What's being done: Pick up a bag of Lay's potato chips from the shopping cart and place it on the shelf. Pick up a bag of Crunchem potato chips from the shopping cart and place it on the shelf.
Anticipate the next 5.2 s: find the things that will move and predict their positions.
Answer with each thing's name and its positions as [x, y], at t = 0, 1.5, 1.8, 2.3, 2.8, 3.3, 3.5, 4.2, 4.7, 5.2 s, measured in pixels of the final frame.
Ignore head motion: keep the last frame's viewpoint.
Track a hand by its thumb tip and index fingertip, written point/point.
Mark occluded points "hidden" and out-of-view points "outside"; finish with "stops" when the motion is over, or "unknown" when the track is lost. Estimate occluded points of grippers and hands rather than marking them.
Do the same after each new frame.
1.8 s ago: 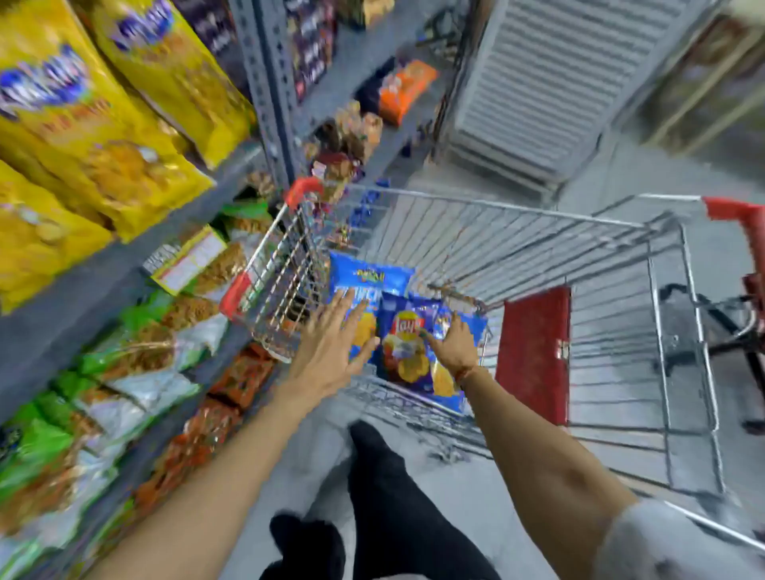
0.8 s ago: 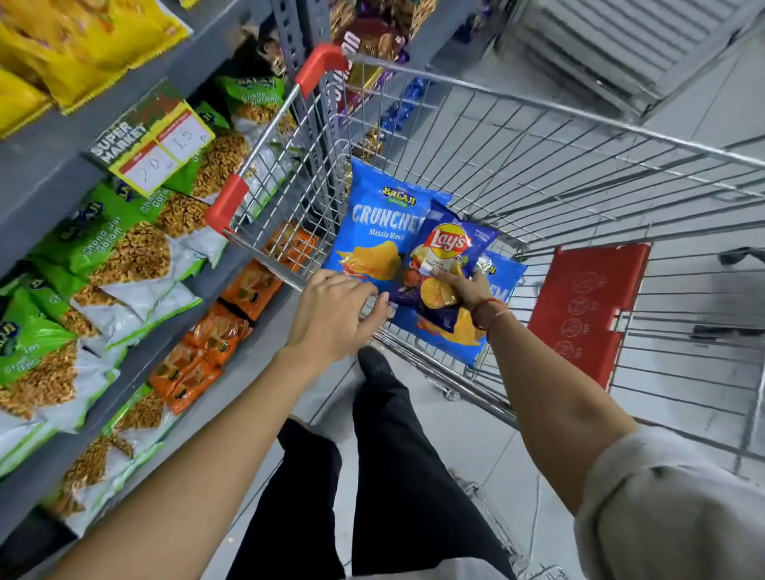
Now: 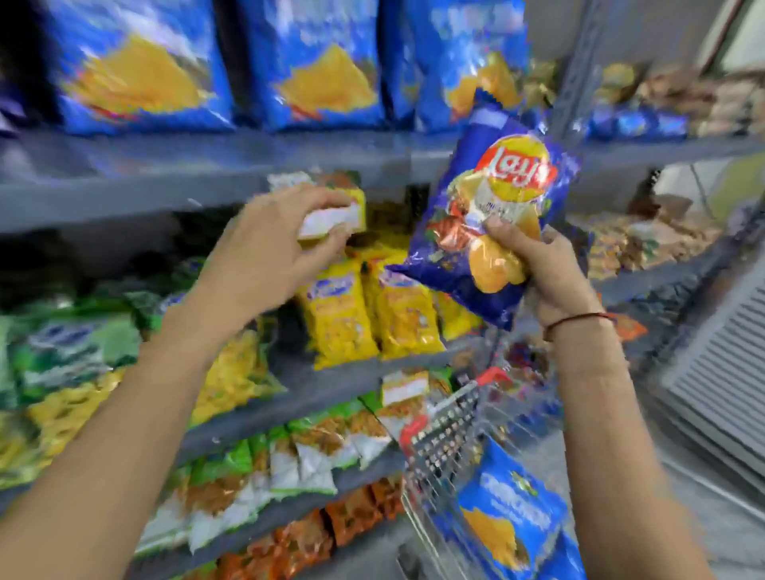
dark blue Lay's chips bag: [493, 213] outside outside hidden hidden hidden hidden hidden hidden hidden
blue Balaji Crunchem chips bag: [509, 509] [509, 509] [509, 509] [509, 509] [509, 509] [500, 508] [501, 511] [562, 467] [638, 245] outside
left hand: [348, 231]/[349, 206] outside outside [337, 304]/[340, 298] [503, 445]/[497, 444] [488, 472]/[470, 474] [486, 472]/[469, 487] [533, 423]/[524, 449] [578, 191]/[571, 221] outside
right hand: [484, 230]/[487, 222] outside outside [396, 260]/[412, 248] [524, 491]/[541, 500] [519, 510]/[534, 533] [520, 506]/[532, 534] [580, 469]/[580, 481] [675, 239]/[668, 247] outside

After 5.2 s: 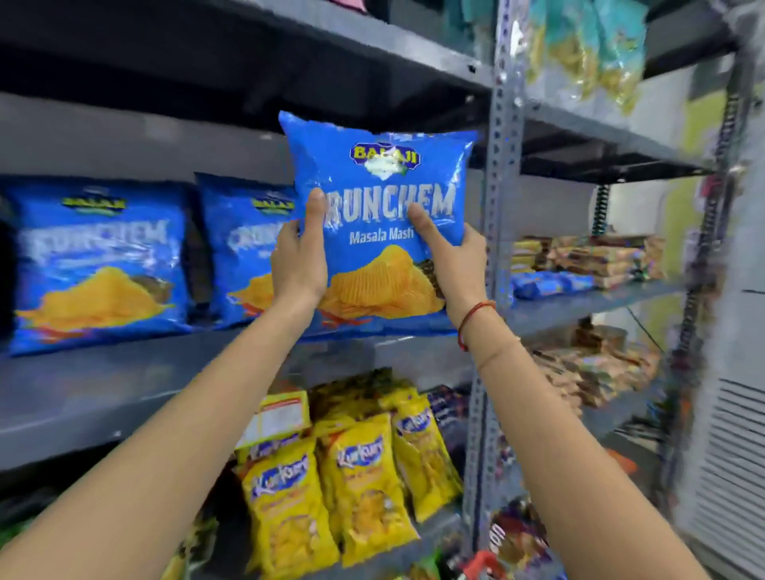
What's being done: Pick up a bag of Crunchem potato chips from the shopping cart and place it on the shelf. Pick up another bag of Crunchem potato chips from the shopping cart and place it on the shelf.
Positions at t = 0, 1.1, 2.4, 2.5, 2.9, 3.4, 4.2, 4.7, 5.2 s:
blue Balaji Crunchem chips bag: [377, 228] [286, 258] hidden hidden hidden hidden [287, 260] stops
blue Balaji Crunchem chips bag: hidden hidden outside outside outside outside [504, 383] [267, 209] [92, 254]
left hand: [316, 191]/[329, 229] [269, 247]/[243, 235] outside outside outside outside [459, 352]/[459, 371] [192, 159]/[203, 183] outside/[30, 228]
right hand: [406, 207]/[415, 213] [355, 253]/[373, 250] outside outside outside outside [560, 361]/[552, 381] [318, 153]/[326, 203] [142, 199]/[169, 233]

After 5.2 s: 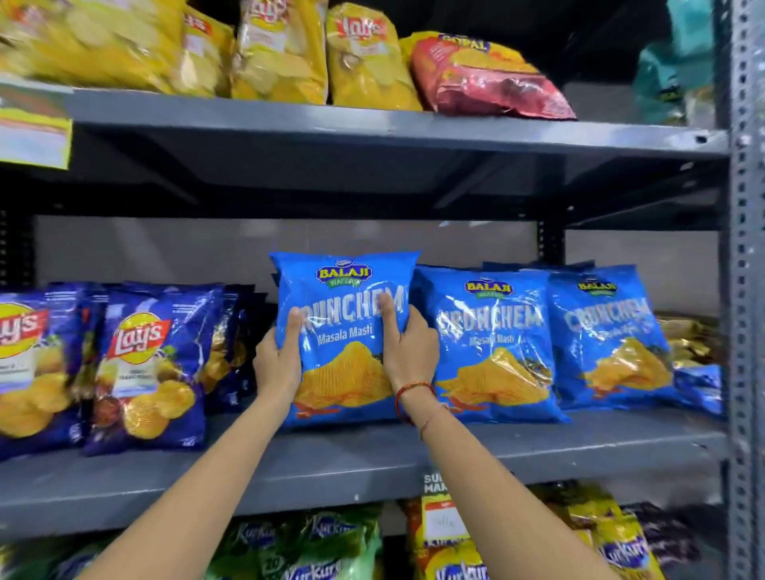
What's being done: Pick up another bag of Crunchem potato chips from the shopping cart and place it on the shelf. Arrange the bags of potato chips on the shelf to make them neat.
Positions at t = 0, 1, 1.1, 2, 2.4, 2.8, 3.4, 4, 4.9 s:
blue Balaji Crunchem chips bag: [344, 337] [336, 358] [336, 358] [336, 358] [336, 358] [335, 353] [330, 344] [336, 347] [336, 347]
left hand: [296, 308]/[308, 316] [236, 391]/[232, 382] [196, 417]/[190, 407] [130, 486]/[121, 466] [145, 467]/[137, 449] [322, 362]/[270, 333] [331, 377]/[288, 325] [319, 345]/[253, 308] [468, 327]/[423, 321]
right hand: [383, 295]/[390, 318] [301, 315]/[323, 305] [244, 333]/[269, 323] [141, 418]/[190, 393] [189, 374]/[230, 360] [343, 330]/[396, 311] [347, 322]/[363, 322] [366, 319]/[411, 298] [515, 304]/[522, 315]

